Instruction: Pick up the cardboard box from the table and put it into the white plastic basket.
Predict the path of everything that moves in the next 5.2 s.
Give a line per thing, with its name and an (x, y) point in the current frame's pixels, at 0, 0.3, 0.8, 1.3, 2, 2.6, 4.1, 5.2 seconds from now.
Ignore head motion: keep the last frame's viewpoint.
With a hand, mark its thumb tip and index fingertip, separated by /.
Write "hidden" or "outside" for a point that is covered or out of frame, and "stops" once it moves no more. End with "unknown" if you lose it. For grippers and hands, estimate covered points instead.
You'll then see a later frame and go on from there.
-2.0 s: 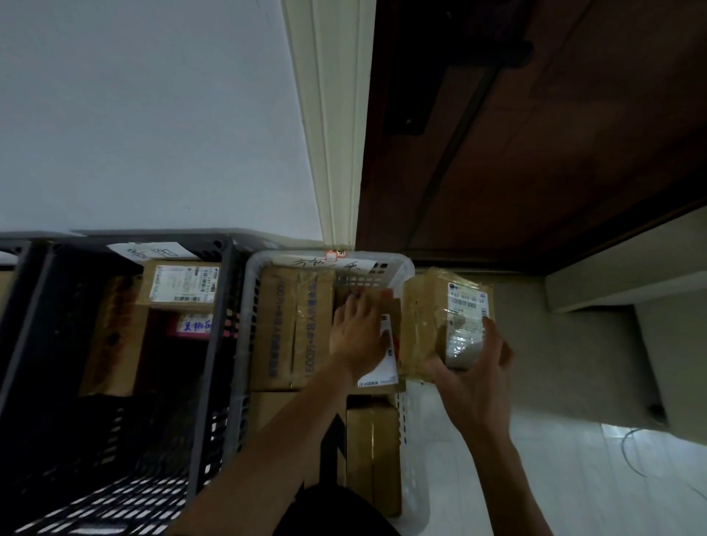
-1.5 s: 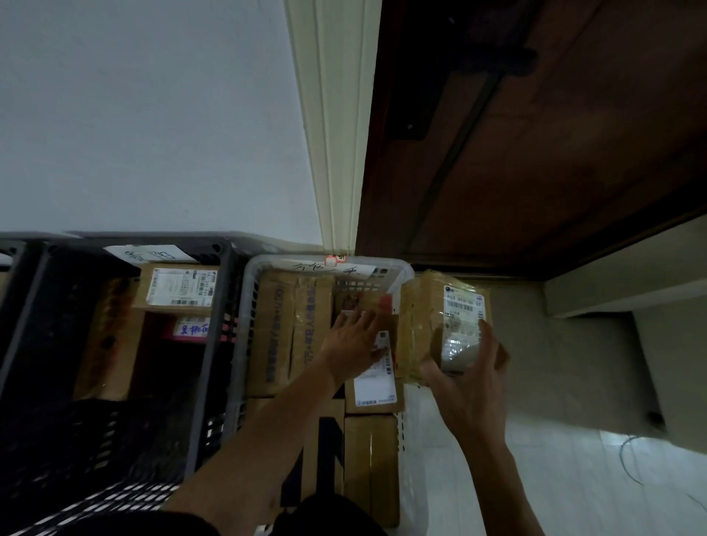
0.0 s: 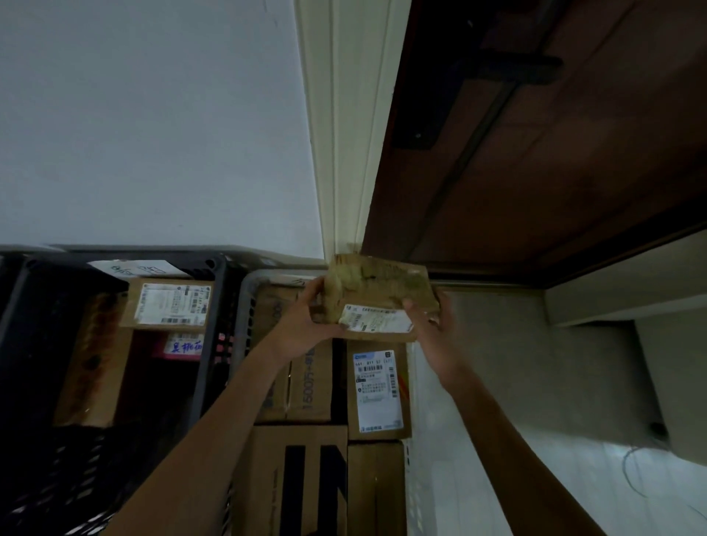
small tape-wrapped cardboard box: (378, 296) (370, 294) (376, 299) (371, 300) (364, 300) (361, 302) (364, 308) (321, 364)
left hand: (351, 333)/(336, 279) (351, 321)/(337, 274) (358, 323)/(346, 279) (340, 339)/(320, 299) (333, 336)/(313, 298) (336, 331)/(321, 290) (336, 332)/(314, 293) (301, 345)/(303, 331)
right hand: (399, 297)/(415, 287) (390, 304)/(410, 285) (396, 311)/(422, 280) (361, 340)/(373, 269) (373, 327)/(363, 264) (353, 329)/(341, 266) (356, 335)/(345, 277) (333, 352)/(343, 335)

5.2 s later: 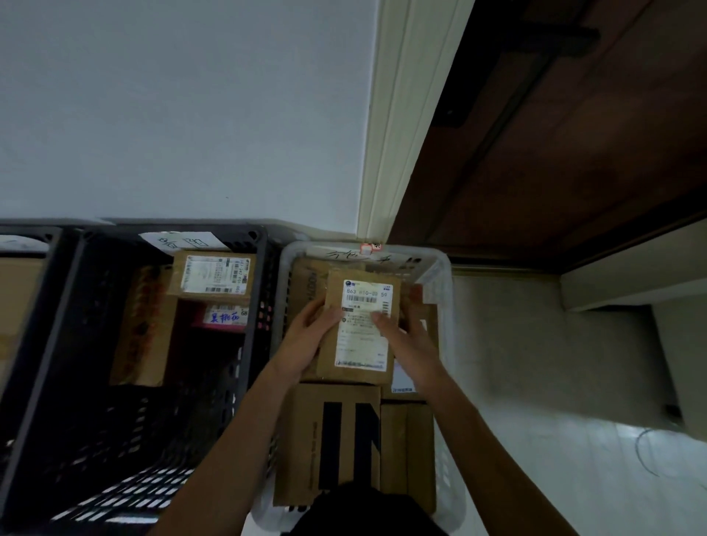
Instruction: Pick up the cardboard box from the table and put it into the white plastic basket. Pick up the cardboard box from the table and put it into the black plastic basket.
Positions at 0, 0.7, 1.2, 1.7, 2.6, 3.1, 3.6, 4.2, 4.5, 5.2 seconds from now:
small tape-wrapped cardboard box: (360, 327) (324, 285) (320, 284) (319, 284) (326, 320) (326, 320) hidden hidden hidden hidden
left hand: (341, 309)/(341, 298) (329, 309)/(308, 270) (320, 347)/(298, 289) (306, 312)/(303, 273) (329, 327)/(298, 244) unknown
right hand: (372, 316)/(379, 302) (341, 292)/(343, 278) (337, 285)/(342, 266) (326, 310)/(332, 279) (396, 298)/(409, 234) unknown

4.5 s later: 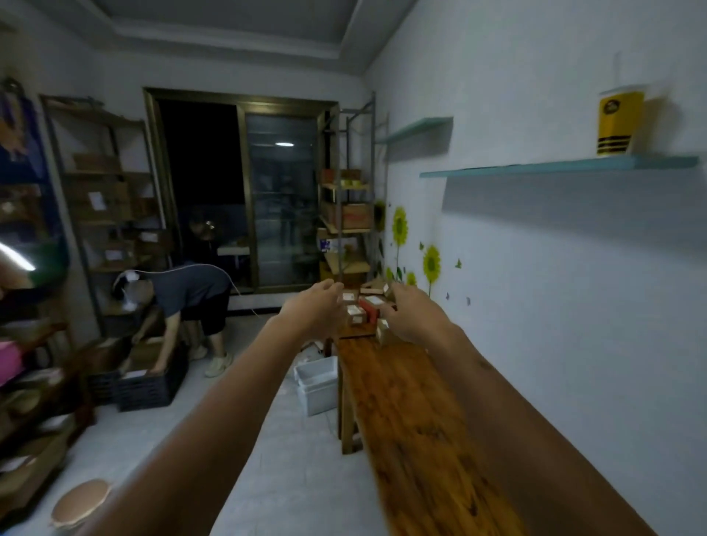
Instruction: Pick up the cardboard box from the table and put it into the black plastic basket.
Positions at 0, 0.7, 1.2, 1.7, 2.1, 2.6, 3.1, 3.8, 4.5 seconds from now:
cardboard box with yellow-cornered label and black handwritten sticker: hidden hidden (408, 301) (408, 301) (408, 301) (416, 304) (408, 276) (371, 296) (369, 287)
left hand: (344, 304)/(341, 284) (315, 251)/(316, 241) (331, 244)/(332, 239) (358, 262)/(361, 260) (391, 283)/(394, 281) (408, 298)/(410, 300) (401, 273)/(403, 271) (382, 288)/(387, 285) (375, 280)/(382, 281)
right hand: (381, 301)/(388, 292) (347, 250)/(353, 248) (362, 240)/(367, 242) (381, 262)/(388, 263) (405, 283)/(412, 290) (420, 308)/(423, 315) (412, 281)/(421, 286) (365, 301)/(366, 308) (366, 287)/(371, 294)

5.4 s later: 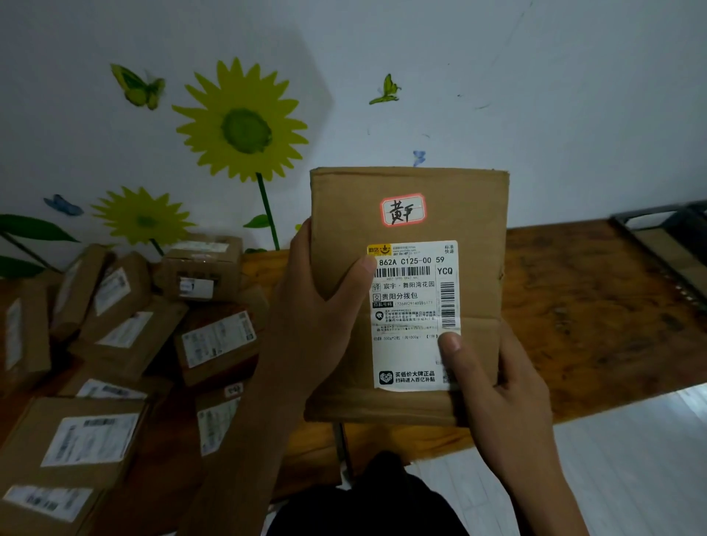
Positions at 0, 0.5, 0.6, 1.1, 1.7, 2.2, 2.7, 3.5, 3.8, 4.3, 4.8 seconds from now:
cardboard box with yellow-cornered label and black handwritten sticker: (405, 294) (411, 304) (414, 306) (423, 311) (428, 310) (427, 309) (424, 311) (407, 319) (396, 325) (407, 323) (414, 315)
left hand: (370, 253)/(329, 218) (381, 277)/(328, 218) (381, 284)/(326, 220) (391, 298)/(326, 226) (395, 327)/(337, 239) (408, 354)/(336, 237) (408, 383)/(333, 242) (384, 311)/(331, 259) (361, 262)/(320, 269) (381, 296)/(337, 267) (382, 354)/(331, 266)
right hand: (462, 344)/(457, 308) (470, 357)/(465, 315) (473, 358)/(466, 317) (486, 366)/(474, 321) (490, 361)/(480, 318) (492, 355)/(478, 317) (491, 351)/(482, 309) (460, 358)/(467, 312) (445, 365)/(460, 312) (456, 361)/(473, 313) (470, 347)/(480, 305)

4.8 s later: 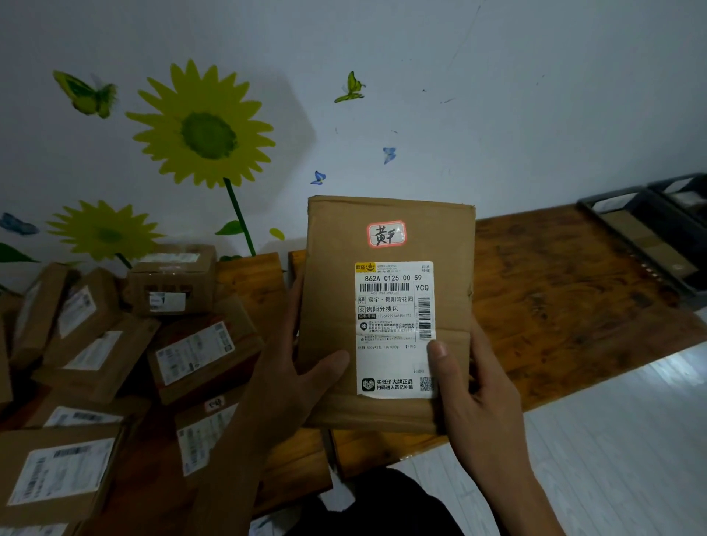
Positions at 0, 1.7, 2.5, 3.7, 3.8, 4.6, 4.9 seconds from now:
cardboard box with yellow-cornered label and black handwritten sticker: (387, 314) outside outside (691, 184) (690, 185) (700, 187) outside
left hand: (356, 355)/(301, 270) outside outside (663, 228)/(640, 205) (662, 228)/(639, 205) (663, 231)/(639, 207) (687, 198)/(659, 185)
right hand: (442, 342)/(452, 299) outside outside (666, 205)/(654, 209) (665, 205)/(652, 209) (671, 217)/(653, 206) (689, 191)/(675, 193)

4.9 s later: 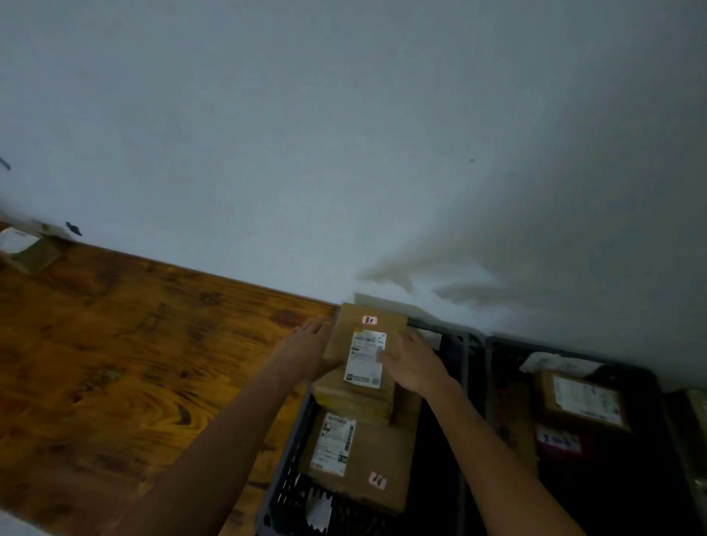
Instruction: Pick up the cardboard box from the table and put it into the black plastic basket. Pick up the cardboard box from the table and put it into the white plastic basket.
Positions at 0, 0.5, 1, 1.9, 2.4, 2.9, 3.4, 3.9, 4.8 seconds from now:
left hand: (347, 355)/(334, 313) (342, 221)/(319, 173) (244, 21)/outside unknown
right hand: (378, 348)/(386, 343) (406, 218)/(430, 180) (399, 8)/outside unknown

